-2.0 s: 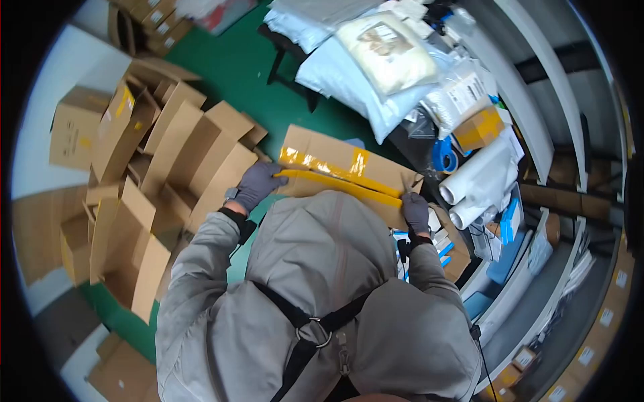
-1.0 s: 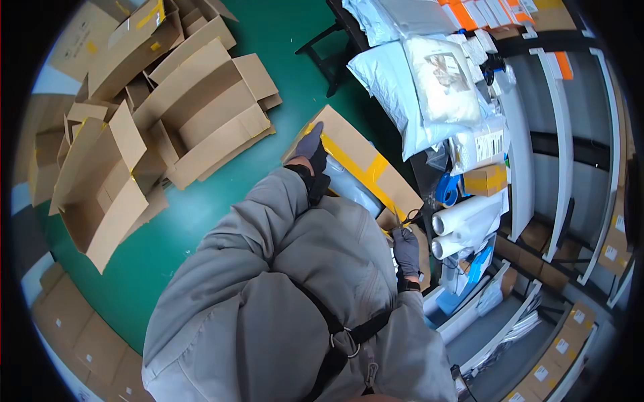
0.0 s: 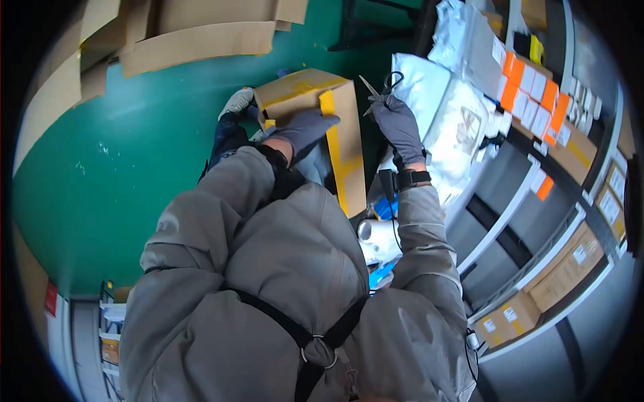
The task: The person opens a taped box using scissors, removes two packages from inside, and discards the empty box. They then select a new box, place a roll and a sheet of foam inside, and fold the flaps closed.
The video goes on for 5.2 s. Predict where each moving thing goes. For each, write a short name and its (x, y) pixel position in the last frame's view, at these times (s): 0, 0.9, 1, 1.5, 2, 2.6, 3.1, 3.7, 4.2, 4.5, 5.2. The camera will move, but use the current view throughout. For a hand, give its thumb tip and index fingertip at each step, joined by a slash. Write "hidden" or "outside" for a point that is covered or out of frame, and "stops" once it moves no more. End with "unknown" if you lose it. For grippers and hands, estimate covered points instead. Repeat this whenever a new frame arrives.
long cardboard box with yellow tape: (317, 136) (341, 193) (354, 208) (358, 232) (359, 234) (356, 232) (371, 231) (379, 232) (362, 209) (371, 223) (347, 193)
black-handled scissors: (380, 96) (320, 222) (316, 218) (312, 218) (319, 217) (302, 221) (329, 237) (382, 197) (395, 186) (387, 188) (387, 188)
left hand: (338, 120)/(332, 121) (329, 219)/(328, 208) (338, 230)/(338, 215) (344, 224)/(366, 220) (344, 224)/(365, 220) (352, 226)/(363, 220) (372, 198)/(386, 190) (373, 166)/(392, 150) (339, 168)/(349, 140) (351, 171)/(380, 152) (353, 164)/(384, 135)
right hand: (376, 105)/(374, 106) (326, 234)/(326, 228) (324, 232)/(324, 226) (325, 239)/(320, 236) (332, 242)/(325, 238) (314, 242)/(313, 238) (341, 255)/(335, 253) (399, 214)/(396, 212) (399, 215)/(402, 210) (370, 240)/(373, 233) (313, 216)/(309, 215)

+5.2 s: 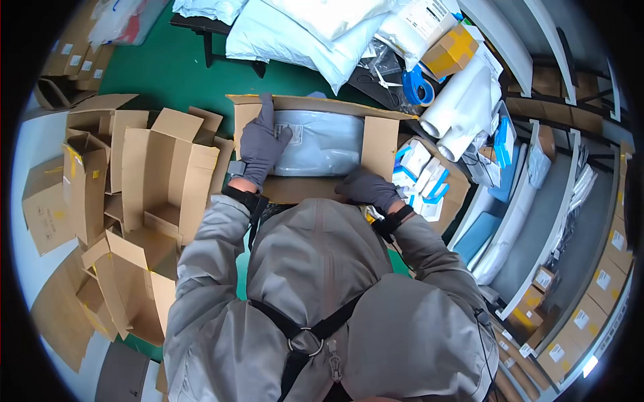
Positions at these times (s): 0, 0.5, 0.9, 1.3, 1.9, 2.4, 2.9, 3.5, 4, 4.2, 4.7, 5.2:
long cardboard box with yellow tape: (317, 149) (312, 146) (313, 144) (342, 144) (428, 159) (428, 159) (310, 130) (325, 138) (347, 138) (342, 143) (334, 138) (324, 134)
light blue mailer package: (315, 143) (313, 143) (312, 144) (330, 142) (234, 80) (244, 77) outside hidden hidden hidden hidden hidden
flat gray plastic package: hidden hidden hidden (333, 134) (333, 134) (333, 134) (333, 134) (333, 134) (333, 134) (333, 134) (333, 134) (316, 142)
left hand: (288, 133)/(267, 97) (286, 142)/(267, 105) (291, 144)/(266, 111) (284, 138)/(252, 116) (300, 157)/(292, 140) (209, 91)/(226, 79) outside (298, 155)/(298, 149) (329, 142)/(325, 124) (322, 168)/(304, 163) (309, 180)/(300, 158) (296, 174)/(289, 155)
right hand: (337, 186)/(346, 183) (337, 172)/(333, 153) (333, 156)/(334, 154) (362, 144)/(362, 135) (334, 166)/(325, 136) (378, 116)/(368, 90) (363, 156)/(360, 141) (349, 152)/(352, 154) (374, 136)/(379, 136) (373, 120)/(373, 122) (345, 143)/(343, 143) (347, 136)/(336, 132)

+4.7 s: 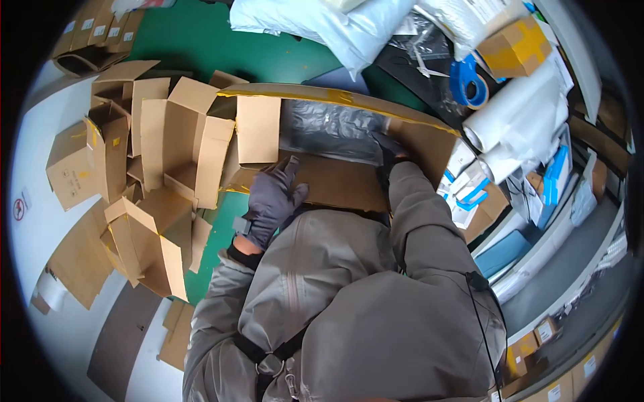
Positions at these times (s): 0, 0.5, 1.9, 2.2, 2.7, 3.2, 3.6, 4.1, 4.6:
long cardboard box with yellow tape: (332, 146) (322, 136) (302, 154) (272, 149) (252, 140) (295, 135) (328, 140) (337, 163) (276, 157)
flat gray plastic package: (332, 132) (330, 131) hidden hidden hidden outside stops
left hand: (303, 186)/(297, 158) (289, 177)/(285, 153) (248, 150)/(238, 136) (230, 162)/(227, 141) (226, 150)/(223, 145) (245, 133)/(235, 123) (263, 133)/(256, 115) (257, 160)/(250, 156) (202, 192)/(201, 193)
right hand: (373, 130)/(373, 129) (381, 119)/(370, 113) unknown

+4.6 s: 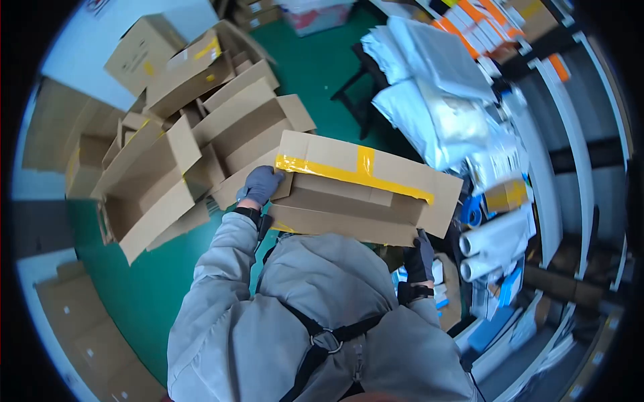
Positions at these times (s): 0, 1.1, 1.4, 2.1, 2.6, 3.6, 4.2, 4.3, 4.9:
long cardboard box with yellow tape: (357, 193) (267, 128) (265, 120) (240, 113) (238, 120) stops
left hand: (282, 174)/(272, 176) (217, 182)/(222, 193) (232, 184)/(233, 194) (203, 176)/(203, 187) (192, 199)/(199, 201) (250, 206)/(250, 202) (237, 229)/(239, 223) (237, 229)/(239, 224) (254, 235)/(253, 230)
right hand: (412, 238)/(412, 228) (312, 152)/(309, 151) (322, 150)/(316, 152) (366, 183)/(362, 189) (378, 241)/(373, 247) (352, 267)/(354, 269) (346, 286)/(349, 284) (346, 281)/(349, 280) (373, 287)/(367, 292)

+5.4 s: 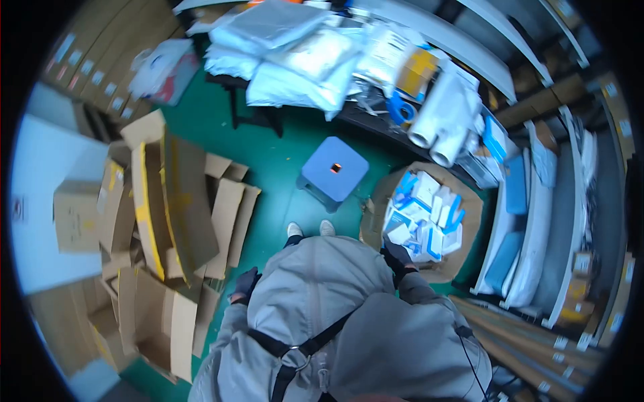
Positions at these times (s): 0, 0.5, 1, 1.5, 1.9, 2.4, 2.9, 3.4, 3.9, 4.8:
long cardboard box with yellow tape: (169, 206) (169, 206) (169, 206) (169, 206) (172, 201) (172, 206) (178, 204) (179, 200) (177, 196) (191, 197)
left hand: (256, 282)/(256, 274) (231, 269)/(241, 273) (250, 294)/(254, 297) (176, 294)/(187, 290) (188, 253)/(183, 274) (171, 253)/(163, 275) (170, 266)/(176, 275) (166, 236)/(158, 244) (158, 231)/(160, 242) (178, 254)/(172, 280)
right hand: (379, 247)/(383, 253) (359, 227)/(363, 224) (324, 187)/(325, 196) (267, 149)/(268, 150) (162, 141)/(171, 128) (155, 150)/(160, 131) (166, 144)/(175, 136) (178, 138)/(183, 136) (180, 128)/(187, 124) (192, 118)/(195, 119)

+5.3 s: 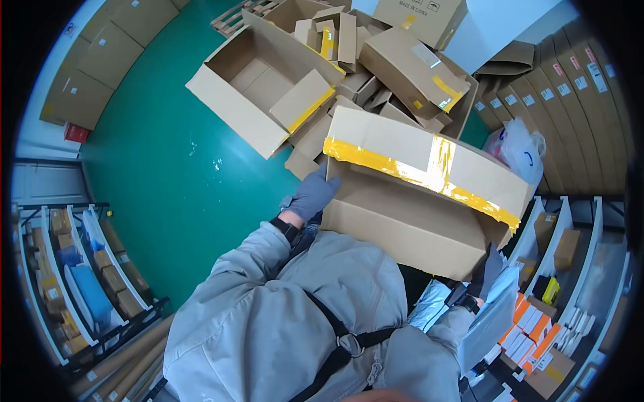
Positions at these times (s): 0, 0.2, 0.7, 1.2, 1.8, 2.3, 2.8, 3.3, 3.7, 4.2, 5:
long cardboard box with yellow tape: (415, 196) (416, 184) (212, 128) (162, 174) (211, 195) (216, 181) (245, 184) stops
left hand: (341, 179)/(328, 172) (327, 172)/(315, 172) (179, 248)/(178, 236) (218, 227)/(211, 216) (229, 233)/(225, 228) (224, 225)/(223, 221) (240, 223)/(240, 222) (236, 220)/(237, 219) (242, 219)/(242, 219) (253, 217)/(249, 216) (324, 196)/(326, 175)
right hand: (489, 248)/(487, 246) (495, 237)/(495, 232) (457, 190)/(449, 180) (377, 294)/(379, 297) (349, 299)/(357, 299) (354, 285)/(352, 288) (338, 301)/(340, 303) (333, 309)/(329, 311) (333, 308)/(342, 309) (357, 303)/(376, 307) (374, 275)/(373, 279)

